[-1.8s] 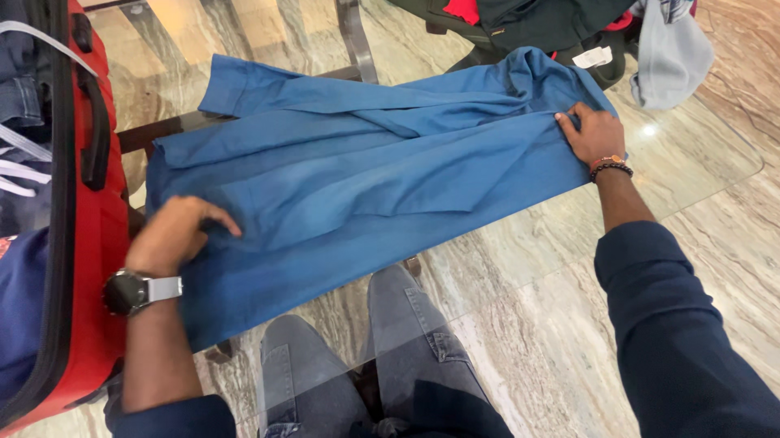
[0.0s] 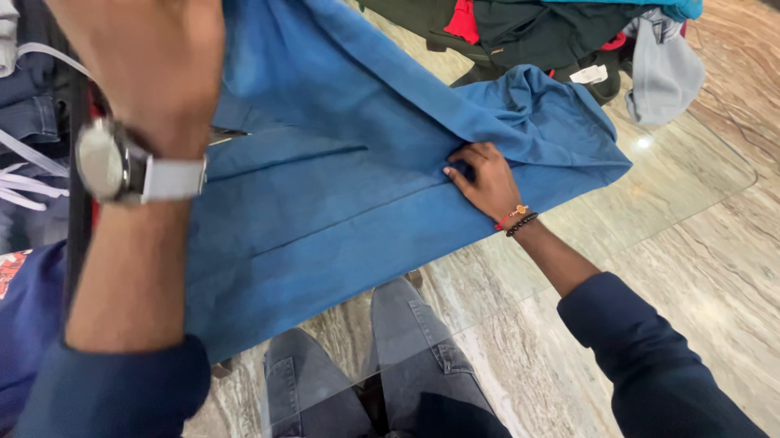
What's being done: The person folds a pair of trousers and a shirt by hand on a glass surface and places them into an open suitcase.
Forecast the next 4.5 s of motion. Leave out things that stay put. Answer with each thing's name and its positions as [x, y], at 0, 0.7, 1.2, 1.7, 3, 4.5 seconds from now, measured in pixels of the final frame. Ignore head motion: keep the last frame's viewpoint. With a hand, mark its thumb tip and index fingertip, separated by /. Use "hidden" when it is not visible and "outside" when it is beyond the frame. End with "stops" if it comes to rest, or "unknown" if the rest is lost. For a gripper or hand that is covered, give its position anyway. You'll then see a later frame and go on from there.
blue button-up shirt: [384, 176] [382, 191] [378, 187] [386, 185] [382, 192] [391, 197]
left hand: [184, 18]/[185, 6] [194, 280]/[227, 248] [170, 303]/[194, 275] [264, 245]/[261, 217] [261, 149]/[256, 124] [27, 190]/[25, 154]
right hand: [449, 173]/[453, 161] [452, 176]/[465, 144] [474, 163]/[479, 150] [587, 152]/[546, 149] [455, 118]/[461, 100] [484, 134]/[480, 115]

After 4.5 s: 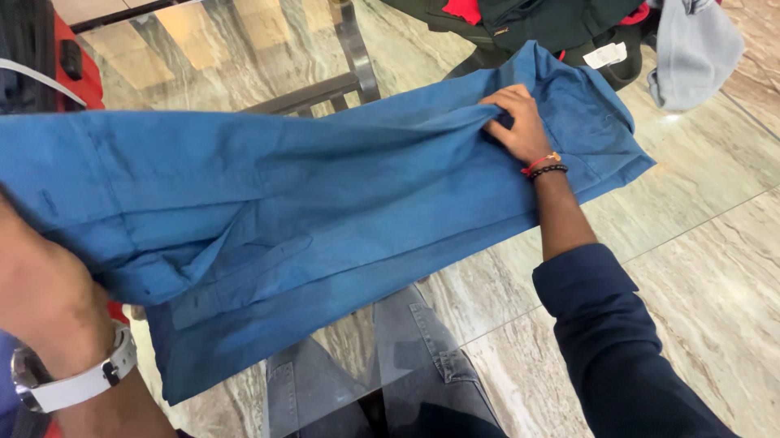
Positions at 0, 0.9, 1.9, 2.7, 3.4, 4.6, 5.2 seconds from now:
blue button-up shirt: [384, 201] [381, 205] [394, 198] [386, 193] [394, 191] [395, 192] [422, 187]
left hand: [6, 214]/[2, 178] [55, 293]/[56, 264] [184, 194]/[185, 179] [218, 189]/[204, 175] [196, 196]/[169, 180] [217, 226]/[178, 205] [297, 134]/[242, 86]
right hand: [485, 127]/[481, 108] [523, 107]/[522, 97] [433, 150]/[429, 121] [439, 138]/[439, 110] [440, 138]/[440, 110] [438, 140]/[440, 111] [444, 135]/[444, 116]

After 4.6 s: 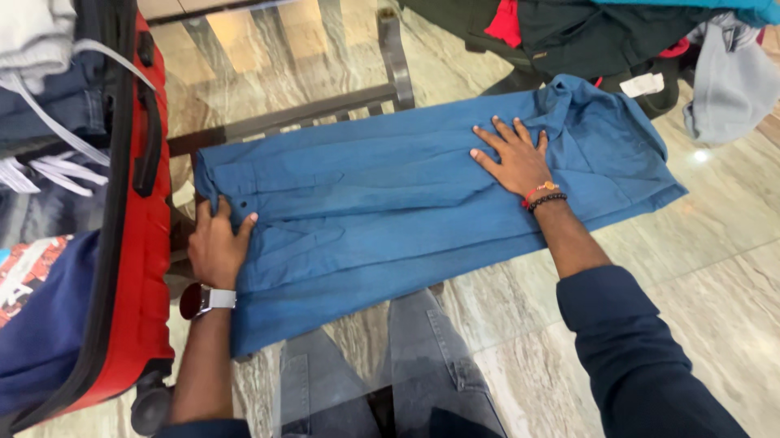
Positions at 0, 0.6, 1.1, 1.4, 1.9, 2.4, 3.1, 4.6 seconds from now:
blue button-up shirt: [427, 201] [454, 197] [508, 166] [510, 178] [507, 169] [415, 185] [413, 195] [413, 201]
left hand: [256, 217]/[223, 195] [346, 137]/[299, 90] [599, 106]/[567, 50] [491, 145]/[501, 123] [438, 190]/[425, 152] [363, 207]/[342, 189] [517, 267]/[546, 262] [326, 209]/[309, 180]
right hand: [472, 155]/[476, 127] [478, 150]/[479, 133] [586, 121]/[548, 110] [588, 113]/[547, 106] [598, 99]/[552, 98] [489, 178]/[478, 131] [491, 166]/[485, 128] [395, 185]/[389, 140]

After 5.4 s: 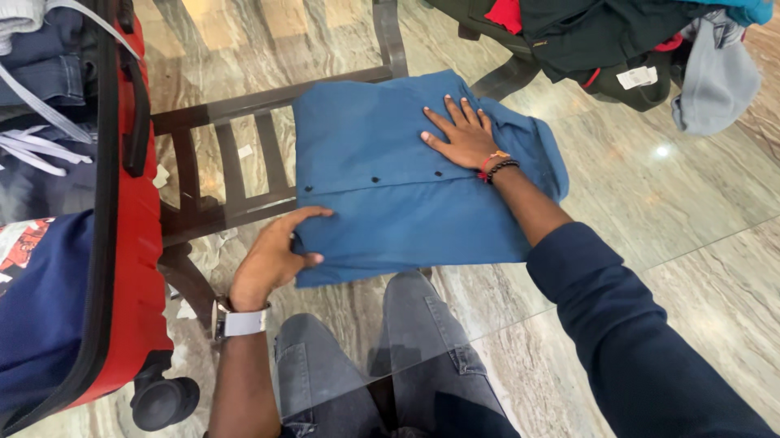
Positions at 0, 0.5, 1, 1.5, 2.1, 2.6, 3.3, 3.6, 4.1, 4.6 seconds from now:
blue button-up shirt: [414, 180] [409, 174] [412, 177] [411, 177] [411, 179] [403, 189] [390, 191] [389, 192] [390, 192] [382, 193]
left hand: [324, 262]/[327, 208] [395, 277]/[400, 253] [383, 285]/[388, 276] [325, 281]/[345, 274] [307, 158]/[284, 152] [300, 171]/[287, 153] [286, 177]/[285, 157] [293, 191]/[289, 156] [300, 202]/[298, 166] [292, 207]/[281, 147]
right hand: [424, 136]/[425, 110] [422, 140]/[426, 111] [423, 140]/[425, 113] [423, 140]/[425, 113] [423, 144]/[423, 116] [427, 149]/[426, 125] [414, 166]/[412, 136] [413, 167]/[411, 137] [412, 168]/[410, 138] [417, 175]/[413, 143]

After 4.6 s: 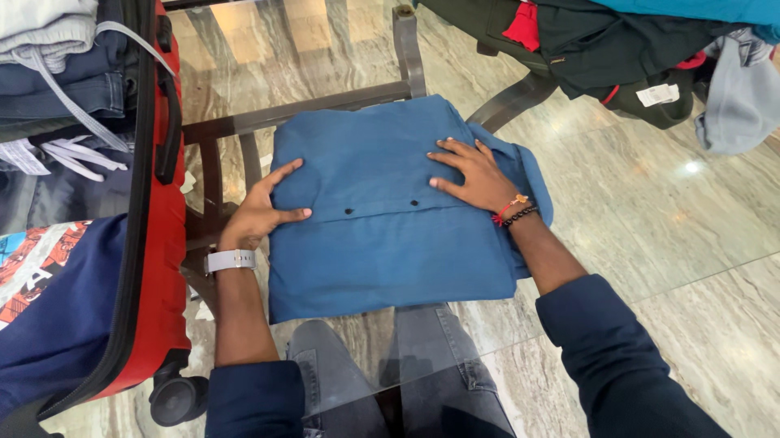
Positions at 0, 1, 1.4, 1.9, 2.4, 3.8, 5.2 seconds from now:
blue button-up shirt: [399, 207] [391, 221] [391, 221] [394, 214] [394, 215] [473, 203] [379, 224]
left hand: [312, 220]/[303, 161] [302, 173]/[290, 131] [297, 184]/[248, 125] [294, 173]/[287, 154] [336, 193]/[322, 170] [525, 216]/[541, 175] [393, 289]/[425, 246]
right hand: [433, 189]/[430, 158] [451, 225]/[430, 171] [437, 191]/[433, 158] [439, 181]/[436, 151] [440, 181]/[436, 151] [521, 119]/[514, 113] [446, 183]/[436, 142]

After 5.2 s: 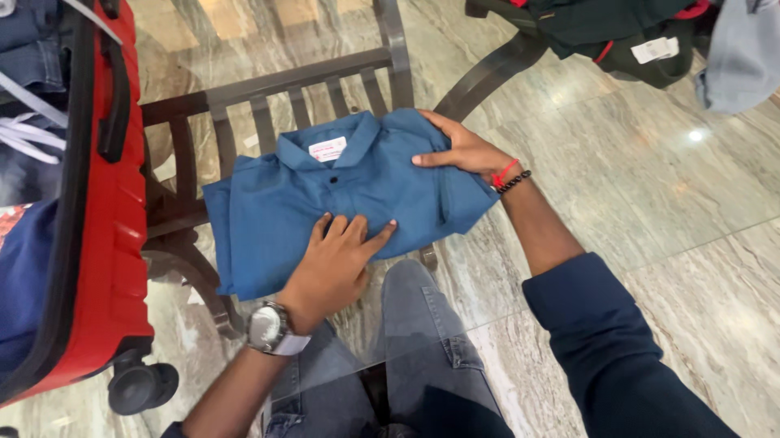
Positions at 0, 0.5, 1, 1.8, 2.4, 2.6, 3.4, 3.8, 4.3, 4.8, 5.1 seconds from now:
blue button-up shirt: [347, 201] [351, 205] [342, 205] [326, 213] [312, 216] [307, 217] [291, 218] [283, 191] [230, 80] [231, 51] [239, 59]
left hand: [362, 267]/[393, 223] [263, 193]/[233, 188] [260, 193]/[228, 190] [223, 192]/[214, 202] [209, 205]/[199, 207] [200, 197]/[194, 199] [315, 220]/[281, 183] [301, 197]/[265, 166] [274, 149]/[267, 129] [288, 158]/[272, 123] [290, 158]/[278, 130]
right hand: [417, 157]/[408, 115] [441, 178]/[440, 150] [449, 177]/[442, 145] [434, 189]/[432, 187] [405, 184]/[412, 144] [398, 177]/[406, 141] [349, 230]/[356, 161] [334, 206]/[330, 153] [282, 103]/[289, 65] [280, 70]/[284, 36] [346, 35]/[351, 9]

